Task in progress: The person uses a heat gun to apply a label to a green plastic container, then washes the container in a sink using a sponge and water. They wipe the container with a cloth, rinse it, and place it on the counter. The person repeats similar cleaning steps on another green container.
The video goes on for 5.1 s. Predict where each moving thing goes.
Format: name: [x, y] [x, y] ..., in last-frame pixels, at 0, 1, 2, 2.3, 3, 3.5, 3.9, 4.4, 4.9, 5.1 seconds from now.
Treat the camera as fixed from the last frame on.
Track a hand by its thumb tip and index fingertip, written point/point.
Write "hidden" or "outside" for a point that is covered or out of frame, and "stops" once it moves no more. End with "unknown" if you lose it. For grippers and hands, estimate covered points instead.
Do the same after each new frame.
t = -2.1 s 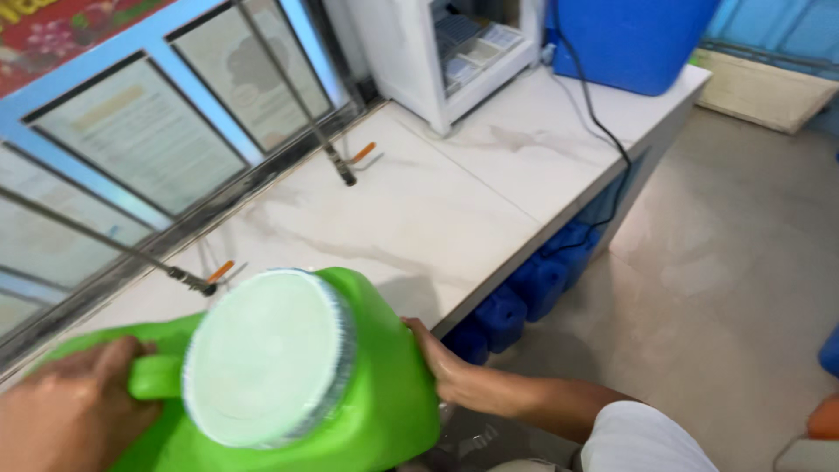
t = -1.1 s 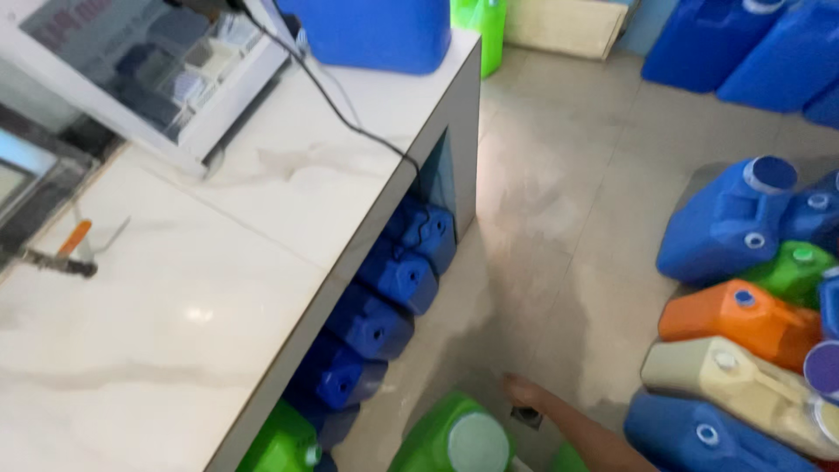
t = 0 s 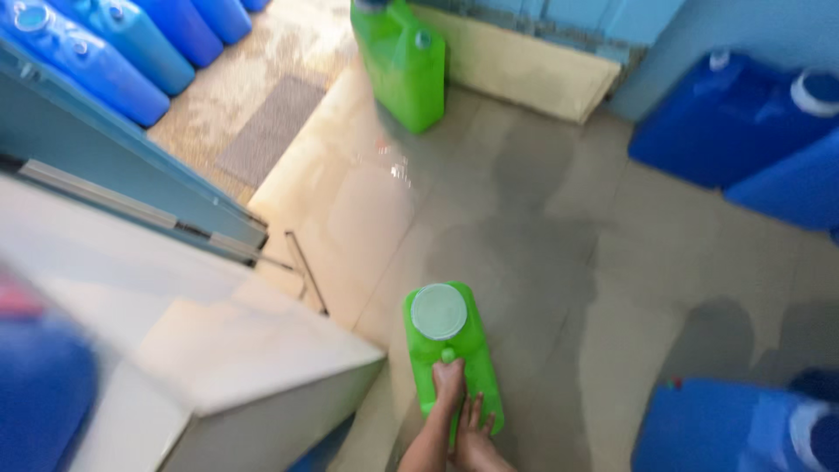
green plastic jug with pale sealed lid: [452, 357] [391, 141] [332, 85] [332, 85] hidden hidden hidden hidden hidden hidden
left hand: [462, 350]/[461, 349] [394, 135]/[402, 142] [349, 131]/[342, 135] [268, 169]/[249, 152] unknown
right hand: [439, 450]/[458, 397] [419, 188]/[414, 152] [372, 139]/[363, 130] [311, 230]/[302, 238] unknown

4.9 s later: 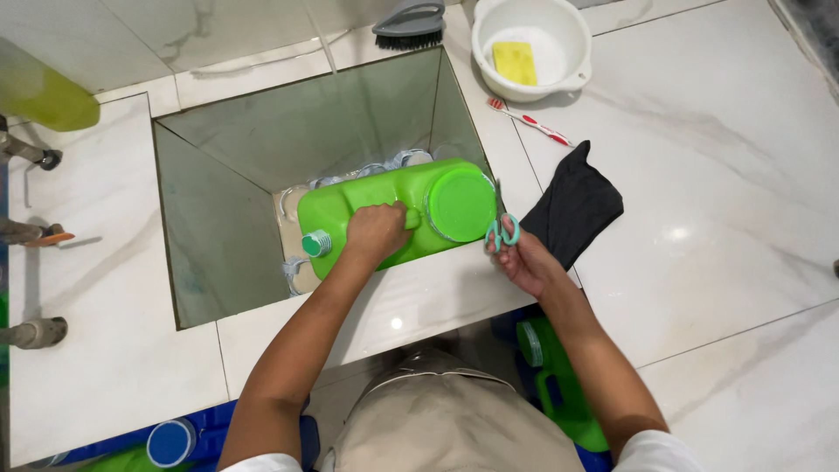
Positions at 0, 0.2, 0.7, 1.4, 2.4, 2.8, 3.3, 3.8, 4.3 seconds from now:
green plastic jug with teal spout cap: [393, 218] [391, 216] [397, 217] [397, 217] [326, 207] [325, 178] [330, 173] [336, 171] [322, 177]
large round green screw lid: [461, 203] [461, 204] [462, 204] [463, 203] [282, 143] [211, 130] [222, 112] [236, 110] [236, 134]
teal-handled scissors: [501, 222] [499, 217] [518, 184] [494, 158] [366, 83] [298, 43] [414, 141] [415, 152] [383, 125]
left hand: [406, 231]/[395, 222] [407, 230]/[396, 220] [408, 227]/[398, 217] [407, 230]/[398, 221] [284, 202]/[269, 199] [305, 104]/[305, 107] [306, 98]/[307, 102] [322, 105]/[321, 107] [316, 106]/[314, 108]
right hand: [511, 213]/[493, 233] [523, 203]/[489, 226] [519, 166]/[504, 184] [489, 174]/[493, 166] [421, 42]/[415, 27] [302, 67]/[313, 76] [423, 130]/[439, 163] [418, 162]/[431, 172] [401, 140]/[399, 119]

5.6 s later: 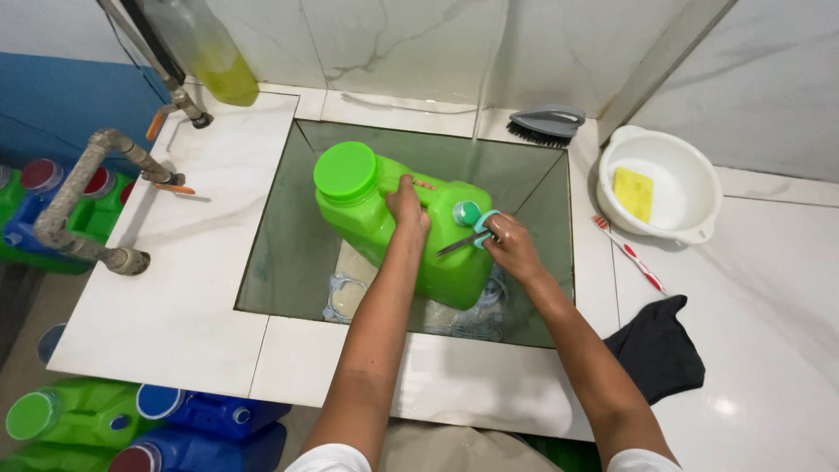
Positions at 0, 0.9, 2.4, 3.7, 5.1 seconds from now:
green plastic jug with teal spout cap: [406, 229] [406, 235] [454, 241] [409, 229] [404, 239]
large round green screw lid: [346, 169] [372, 151] [526, 195] [406, 148] [407, 181]
teal-handled scissors: [475, 236] [601, 260] [618, 282] stops
yellow sponge: [633, 193] [633, 193] hidden hidden [426, 133]
left hand: [408, 166]/[410, 167] [396, 200]/[398, 209] [472, 233]/[450, 223] [394, 194]/[376, 196] [364, 207]/[359, 211]
right hand: [485, 236]/[484, 225] [604, 262]/[620, 251] [471, 187]/[476, 185] [393, 246]/[386, 234] [433, 145]/[432, 141]

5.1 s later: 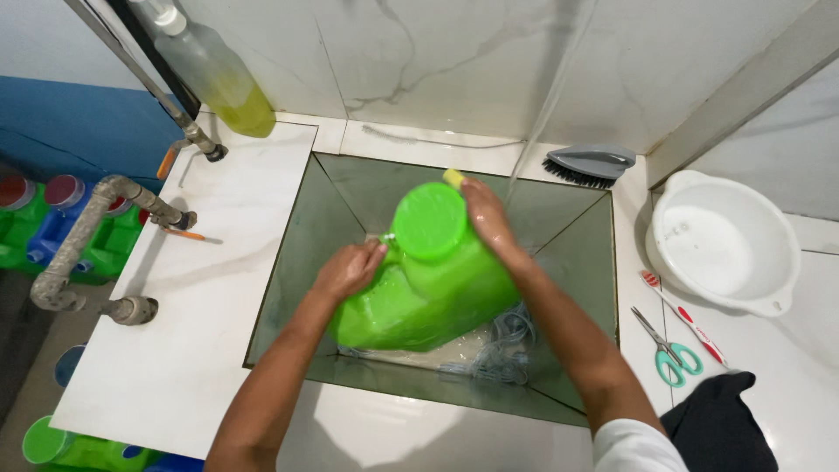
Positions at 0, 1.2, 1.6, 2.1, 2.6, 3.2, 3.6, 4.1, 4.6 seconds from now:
green plastic jug with teal spout cap: [426, 282] [420, 291] [408, 272] [407, 271] [437, 271] [451, 281] [466, 277] [458, 277] [469, 272]
large round green screw lid: [430, 219] [334, 300] [346, 312] [351, 310] [374, 299] [384, 284] [436, 298] [397, 280] [531, 263]
yellow sponge: [455, 180] [444, 188] [467, 272] [452, 269] [591, 215] [702, 242] stops
left hand: [384, 248]/[378, 250] [424, 270]/[418, 240] [383, 221]/[370, 215] [383, 217]/[367, 217] [435, 220]/[417, 204] [475, 239]/[470, 203] [504, 216]/[494, 199] [499, 250]/[504, 218] [485, 213]/[466, 199]
right hand: [460, 183]/[458, 175] [451, 183]/[443, 179] [458, 265]/[463, 259] [439, 280]/[451, 256] [605, 226]/[600, 210] [490, 175]/[485, 184] [496, 139]/[491, 153] [450, 130]/[457, 144] [499, 169]/[493, 181]

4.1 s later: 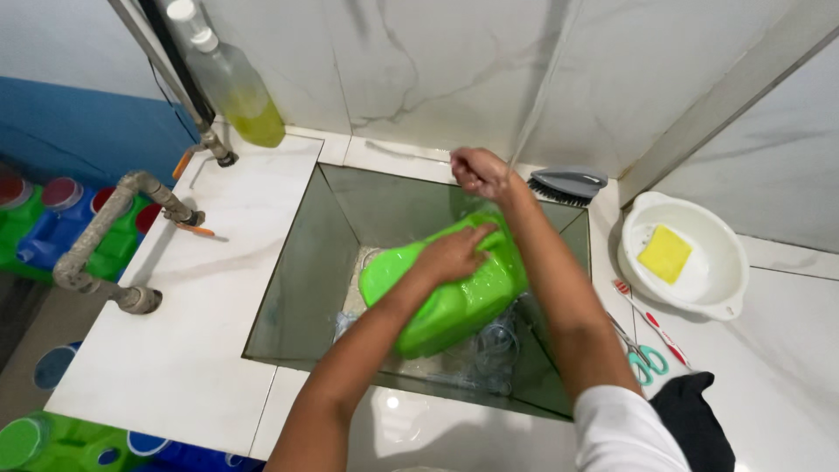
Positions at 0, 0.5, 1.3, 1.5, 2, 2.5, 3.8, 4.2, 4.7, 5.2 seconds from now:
green plastic jug with teal spout cap: [448, 282] [459, 278] [437, 281] [453, 282] [477, 279] [476, 279] [461, 285] [478, 295] [475, 294] [469, 292]
large round green screw lid: [392, 282] [521, 279] [459, 233] [506, 239] [558, 245] [566, 239] [523, 264] [540, 293] [537, 311] [538, 320]
left hand: [487, 257]/[492, 229] [475, 224]/[459, 211] [428, 253]/[413, 234] [459, 243]/[450, 223] [513, 246]/[497, 226] [512, 243]/[494, 230] [464, 261]/[466, 245] [482, 263]/[483, 258] [478, 267]/[481, 259] [468, 268]/[471, 259]
right hand: [446, 148]/[452, 160] [489, 185]/[483, 195] [497, 186]/[490, 192] [493, 168]/[486, 175] [496, 274]/[565, 242] [505, 268]/[573, 245] [494, 254]/[520, 215] [511, 244]/[520, 260] [509, 258]/[519, 268] [508, 299]/[514, 244]

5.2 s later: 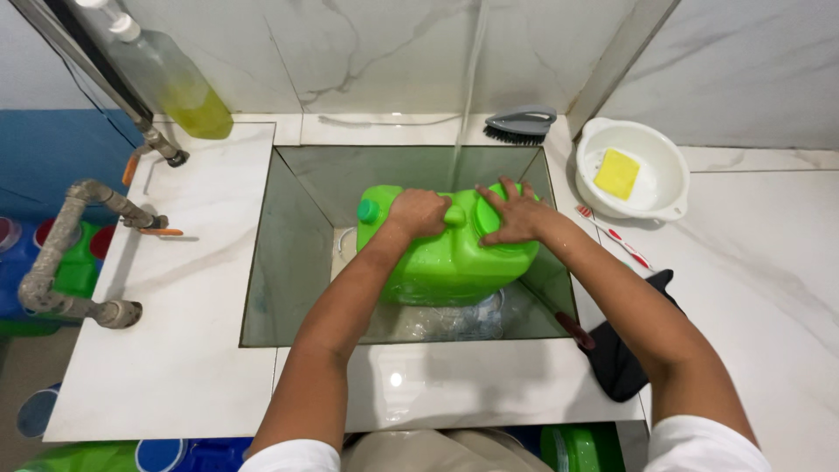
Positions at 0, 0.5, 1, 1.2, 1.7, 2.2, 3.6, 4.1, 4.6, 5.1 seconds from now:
green plastic jug with teal spout cap: [446, 244] [432, 255] [444, 253] [448, 245] [434, 244] [402, 251] [317, 179] [379, 193] [375, 196] [431, 244]
large round green screw lid: [507, 212] [470, 157] [430, 148] [426, 142] [457, 155] [604, 267] stops
left hand: [440, 221]/[441, 213] [418, 243]/[422, 229] [462, 249]/[446, 217] [467, 225]/[455, 202] [436, 208]/[427, 187] [388, 250]/[379, 234] [252, 179]/[238, 173] [340, 183]/[321, 196] [342, 200]/[330, 211] [416, 219]/[407, 208]
right hand: [482, 242]/[480, 190] [492, 146]/[478, 128] [461, 125]/[444, 128] [456, 131]/[448, 124] [477, 154]/[465, 132] [625, 247]/[623, 244] [428, 154]/[417, 157] [455, 178]/[448, 184] [459, 179]/[454, 186] [428, 150]/[434, 173]

